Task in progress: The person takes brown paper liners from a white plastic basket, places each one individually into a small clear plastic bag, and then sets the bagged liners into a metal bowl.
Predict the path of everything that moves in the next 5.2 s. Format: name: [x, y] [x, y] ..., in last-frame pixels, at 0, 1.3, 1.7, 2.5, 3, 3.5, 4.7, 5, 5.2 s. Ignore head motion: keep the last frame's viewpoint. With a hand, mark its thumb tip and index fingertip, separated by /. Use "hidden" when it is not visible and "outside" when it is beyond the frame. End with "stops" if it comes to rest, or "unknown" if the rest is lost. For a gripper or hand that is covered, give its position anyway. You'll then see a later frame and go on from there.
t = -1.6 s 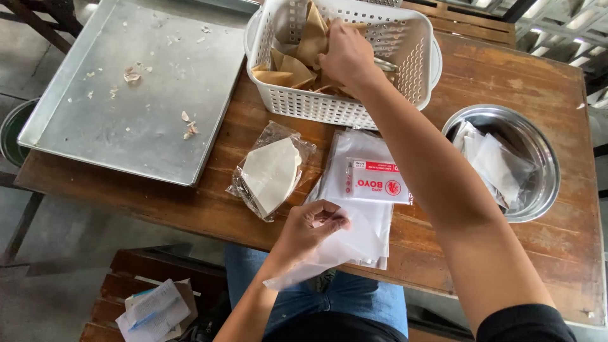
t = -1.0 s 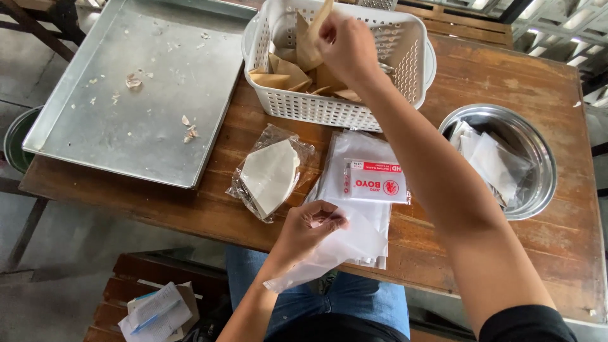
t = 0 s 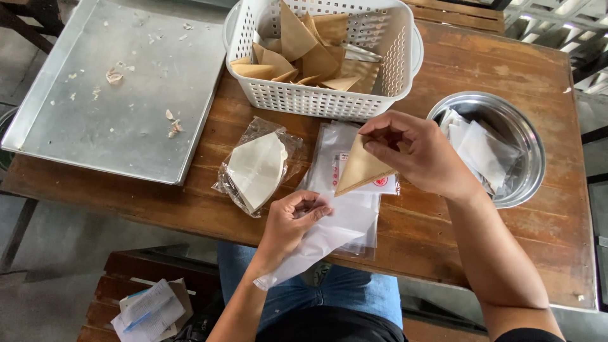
brown paper cone liner: [361, 166] [328, 200] [328, 206] [321, 218] [316, 195] [320, 193] [324, 209] [325, 209] [323, 218]
small clear plastic bag: [315, 242] [318, 239] [312, 247] [312, 256] [303, 241] [313, 242] [323, 235] [324, 232] [325, 231]
left hand: [335, 210]/[330, 205] [324, 204]/[320, 201] [323, 201]/[319, 199] [318, 197]/[317, 196] [332, 207]/[326, 197] [335, 203]/[328, 206] [318, 201]/[316, 209] stops
right hand: [369, 150]/[362, 136] [327, 189]/[325, 181] [333, 191]/[332, 190] [330, 205]/[323, 199] [336, 195]/[333, 189] [334, 182]/[329, 178] [330, 198]/[322, 196] [331, 196]/[324, 192] [328, 202]/[319, 200]

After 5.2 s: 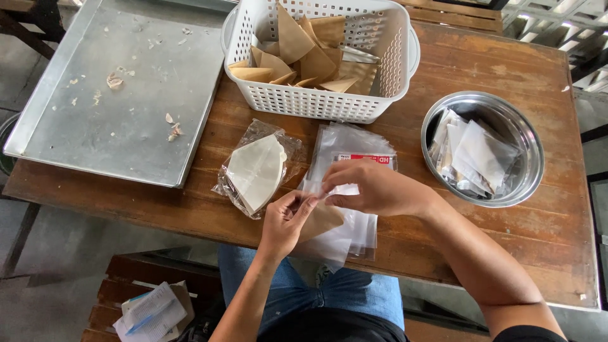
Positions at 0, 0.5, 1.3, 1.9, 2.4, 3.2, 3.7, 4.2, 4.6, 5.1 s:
brown paper cone liner: [322, 219] [316, 231] [345, 189] [337, 180] [353, 204] [315, 205] [315, 208] [316, 215] [318, 211] [325, 202]
small clear plastic bag: [324, 231] [320, 236] [361, 166] [358, 157] [355, 185] [313, 178] [310, 194] [321, 201] [316, 205] [325, 207]
left hand: [316, 198]/[318, 206] [310, 197]/[317, 200] [321, 207]/[321, 195] [315, 203]/[319, 200] [325, 219]/[323, 192] [296, 194]/[302, 192] [298, 193]/[297, 196] [298, 195]/[295, 191] [304, 200]/[304, 185] [297, 199]/[307, 196]
right hand: [326, 202]/[318, 200] [331, 200]/[325, 204] [383, 145]/[380, 145] [392, 153]/[386, 114] [365, 182]/[353, 151] [327, 193]/[321, 184] [322, 187]/[320, 182] [322, 201]/[314, 182] [326, 191]/[316, 183] [337, 174]/[326, 186]

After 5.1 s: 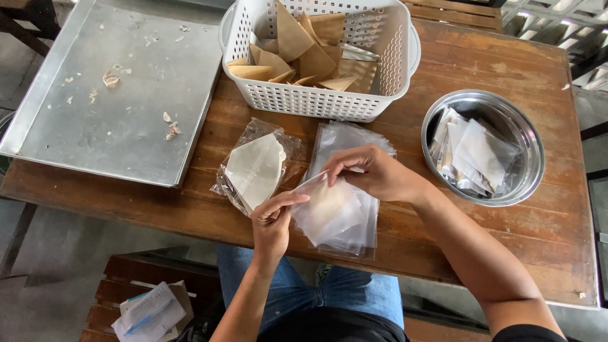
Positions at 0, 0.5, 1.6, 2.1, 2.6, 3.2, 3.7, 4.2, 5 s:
brown paper cone liner: [325, 202] [323, 200] [313, 177] [320, 160] [494, 121] [484, 145] stops
small clear plastic bag: [325, 207] [324, 203] [310, 178] [319, 162] [499, 122] [487, 143] stops
small clear plastic bag: hidden hidden hidden hidden hidden hidden [342, 207] [342, 207] [335, 173]
left hand: [296, 199]/[306, 196] [294, 197]/[299, 214] [312, 200]/[311, 191] [317, 200]/[320, 204] [317, 201]/[322, 203] [317, 200]/[321, 204] [322, 200]/[324, 203] stops
right hand: [336, 174]/[325, 186] [324, 181]/[316, 171] [325, 186]/[320, 185] [334, 168]/[333, 166] [505, 138]/[508, 139] [464, 150]/[470, 121] [409, 152]/[407, 142] [332, 146]/[327, 127] [348, 133]/[347, 134]

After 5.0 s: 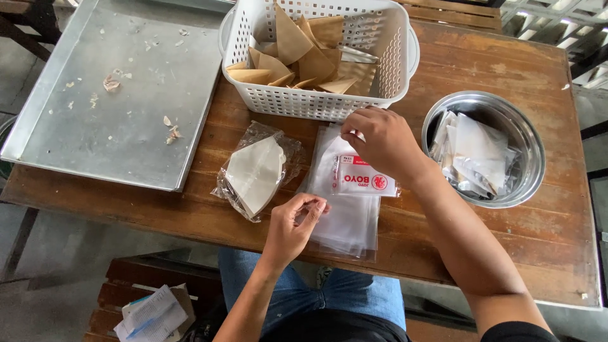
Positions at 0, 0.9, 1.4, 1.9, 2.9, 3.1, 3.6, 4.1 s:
small clear plastic bag: [336, 176] [332, 173] [319, 177] [322, 194] [328, 198] [334, 199] [333, 206] [322, 200]
BOYO plastic packet with red and white label: [366, 177] [366, 177] [366, 177] [369, 181] [388, 154] [391, 151] [364, 181] [369, 186]
left hand: [323, 205]/[326, 206] [325, 201]/[309, 178] [313, 188]/[310, 187] [302, 190]/[301, 188] [310, 186]/[299, 180] [315, 185]/[311, 184] [315, 180]/[311, 165] [293, 174]/[288, 161]
right hand: [348, 135]/[348, 136] [364, 157]/[352, 154] [338, 157]/[336, 125] [343, 164]/[340, 145] [402, 147]/[393, 137] [403, 141]/[394, 133] [356, 168]/[352, 168] [362, 175]/[360, 171]

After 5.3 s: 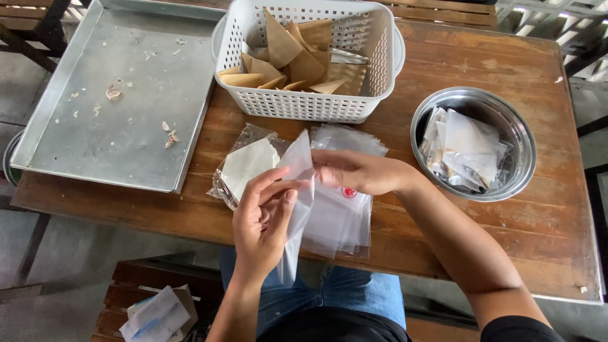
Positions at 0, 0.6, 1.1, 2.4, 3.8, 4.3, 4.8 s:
small clear plastic bag: [297, 199] [305, 209] [298, 216] [321, 247] [315, 228] stops
left hand: [293, 194]/[289, 170] [304, 206]/[288, 167] [300, 204]/[289, 167] [302, 209]/[310, 219] [319, 203]/[312, 188] [325, 198]/[318, 203] [319, 203]/[319, 196]
right hand: [311, 172]/[289, 171] [322, 191]/[309, 181] [328, 201]/[292, 160] [314, 196]/[295, 155] [324, 182]/[314, 175] [331, 126]/[325, 120] [291, 52]/[289, 36]

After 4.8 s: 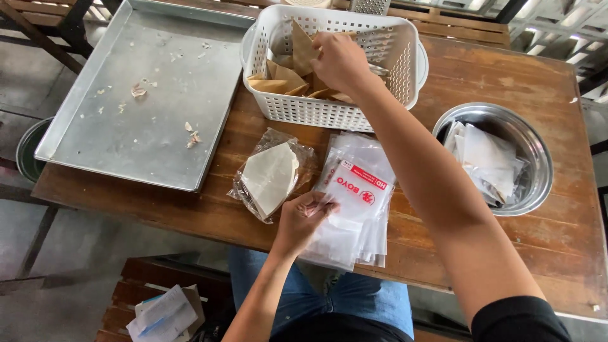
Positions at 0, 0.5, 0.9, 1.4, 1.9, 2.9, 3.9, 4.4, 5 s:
brown paper cone liner: [304, 50] [297, 50] [330, 36] [359, 163] [354, 159] [337, 198] [337, 218] [338, 186] [349, 164]
small clear plastic bag: [334, 236] [334, 236] [333, 237] [333, 235] [334, 235] [330, 229] [331, 228] [330, 203] [339, 196]
left hand: [337, 210]/[336, 203] [337, 209]/[336, 202] [335, 210]/[334, 202] [337, 204]/[332, 202] [337, 205]/[332, 202] [321, 193]/[331, 205] [309, 187]/[329, 190] [308, 195]/[318, 191] [324, 195]/[331, 193]
right hand: [314, 62]/[313, 46] [321, 58]/[317, 61] [348, 45]/[353, 48] [369, 154]/[357, 140] [366, 154]/[355, 136] [342, 185]/[334, 173] [331, 194]/[326, 197] [359, 166]/[344, 168] [376, 155]/[363, 146]

